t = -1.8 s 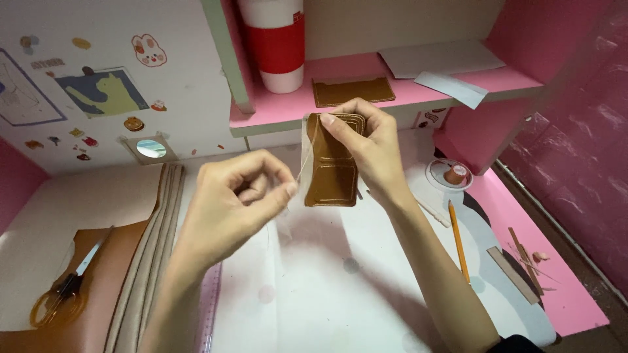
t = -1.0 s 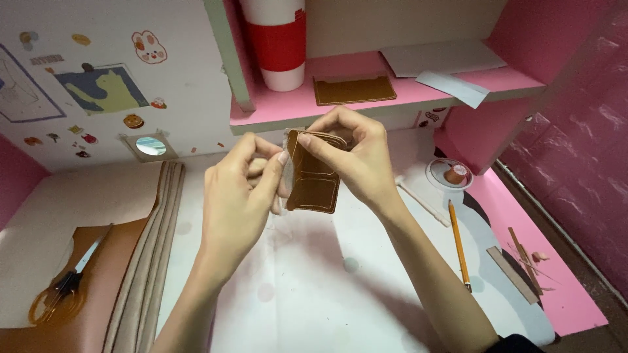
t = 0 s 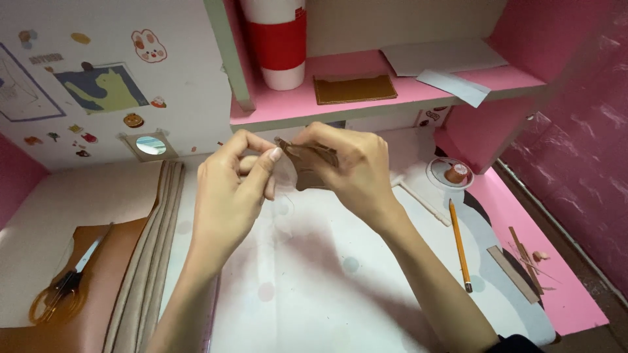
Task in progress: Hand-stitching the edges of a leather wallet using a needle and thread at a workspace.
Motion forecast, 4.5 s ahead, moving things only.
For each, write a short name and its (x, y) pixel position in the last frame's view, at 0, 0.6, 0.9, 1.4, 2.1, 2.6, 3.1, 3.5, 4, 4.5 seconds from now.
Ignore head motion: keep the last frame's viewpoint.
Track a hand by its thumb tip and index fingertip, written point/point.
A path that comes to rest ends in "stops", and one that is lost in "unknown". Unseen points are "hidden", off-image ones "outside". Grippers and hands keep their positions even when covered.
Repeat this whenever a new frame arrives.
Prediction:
brown leather wallet: (306, 167) (304, 170) (307, 172) (298, 187) (313, 180) (348, 157) (349, 160) (324, 174) (326, 185) (328, 188)
needle with beige thread: (280, 148) (279, 150) (280, 152) (259, 154) (168, 163) (78, 124) (93, 174) (245, 143) (283, 159) (285, 161)
left hand: (273, 151)/(281, 155) (273, 148)/(280, 159) (279, 149)/(282, 156) (253, 139)/(267, 153) (135, 106)/(153, 125) (57, 98)/(71, 118) (65, 143)/(80, 108) (238, 135)/(245, 141) (274, 154)/(279, 166) (279, 156)/(281, 164)
right hand: (300, 152)/(292, 146) (294, 154)/(293, 154) (296, 154)/(290, 155) (285, 168)/(278, 167) (301, 153)/(301, 157) (336, 124)/(338, 125) (340, 124)/(343, 126) (313, 145)/(311, 148) (304, 151)/(305, 156) (300, 153)/(304, 157)

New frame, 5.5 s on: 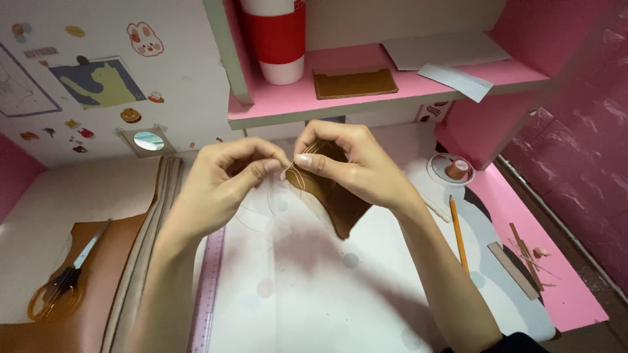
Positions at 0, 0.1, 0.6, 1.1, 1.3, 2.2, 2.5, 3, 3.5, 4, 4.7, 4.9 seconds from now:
brown leather wallet: (331, 192) (333, 195) (335, 219) (336, 209) (334, 208) (320, 180) (334, 146) (354, 120) (301, 156) (298, 174) (310, 186) (311, 179)
needle with beige thread: (285, 169) (284, 171) (290, 194) (305, 163) (308, 160) (247, 148) (203, 165) (156, 161) (271, 142) (272, 156) (255, 138) (275, 146)
left hand: (282, 155)/(293, 160) (281, 159)/(292, 166) (289, 195)/(273, 188) (281, 167)/(282, 163) (297, 183)/(311, 171) (240, 144)/(246, 155) (171, 118)/(177, 132) (131, 136)/(137, 143) (262, 137)/(268, 136) (270, 149)/(274, 155) (246, 131)/(253, 141) (271, 137)/(279, 147)
right hand: (295, 160)/(296, 163) (295, 163)/(296, 167) (287, 190)/(289, 195) (301, 167)/(306, 174) (298, 165)/(309, 175) (302, 138)/(304, 144) (323, 116)/(327, 111) (353, 98)/(361, 86) (292, 143)/(291, 138) (280, 159)/(279, 159) (287, 158)/(284, 157) (290, 150)/(289, 148)

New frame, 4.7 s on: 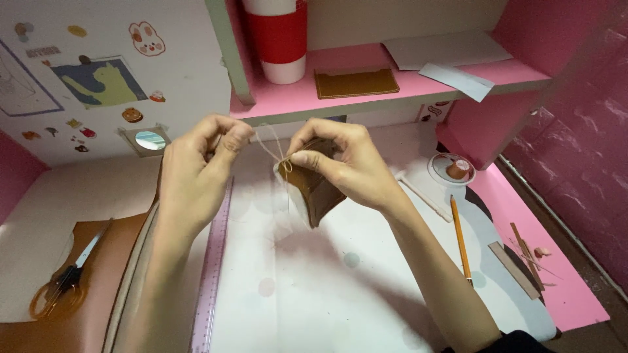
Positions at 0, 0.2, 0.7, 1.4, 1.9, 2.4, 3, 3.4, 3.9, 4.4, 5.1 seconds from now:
brown leather wallet: (311, 184) (312, 178) (312, 185) (311, 176) (313, 171) (316, 166) (330, 152) (327, 154) (298, 155) (276, 141) (303, 140)
needle with beige thread: (256, 136) (276, 144) (271, 141) (267, 135) (281, 143) (290, 148) (245, 195) (245, 212) (291, 162) (321, 132) hidden
left hand: (248, 129)/(254, 140) (273, 136)/(280, 146) (266, 141)/(268, 144) (251, 128)/(243, 120) (278, 153)/(272, 153) (283, 161)/(281, 166) (239, 206)/(218, 212) (242, 221)/(220, 223) (280, 185)/(262, 191) (232, 119)/(236, 143) (257, 119)/(262, 162)
right hand: (288, 157)/(285, 155) (292, 148)/(290, 146) (291, 151)/(288, 153) (293, 143)/(295, 137) (301, 137)/(302, 130) (305, 128)/(308, 123) (338, 103)/(346, 113) (335, 103)/(347, 117) (323, 111)/(330, 127) (308, 132)/(305, 111) (338, 106)/(323, 109)

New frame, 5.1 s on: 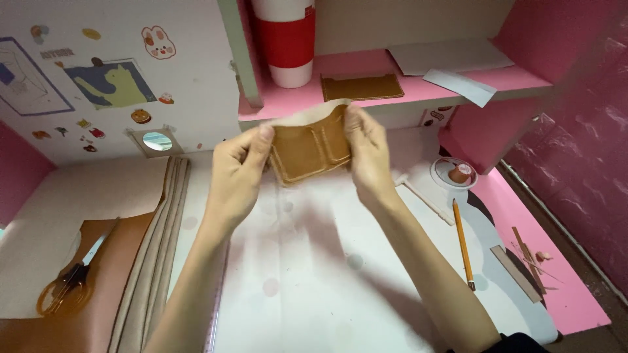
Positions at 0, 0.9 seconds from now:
brown leather wallet: (310, 143) (324, 168)
left hand: (266, 122)/(270, 164) (23, 109)/(81, 90)
right hand: (345, 110)/(330, 113) (344, 167)/(356, 164)

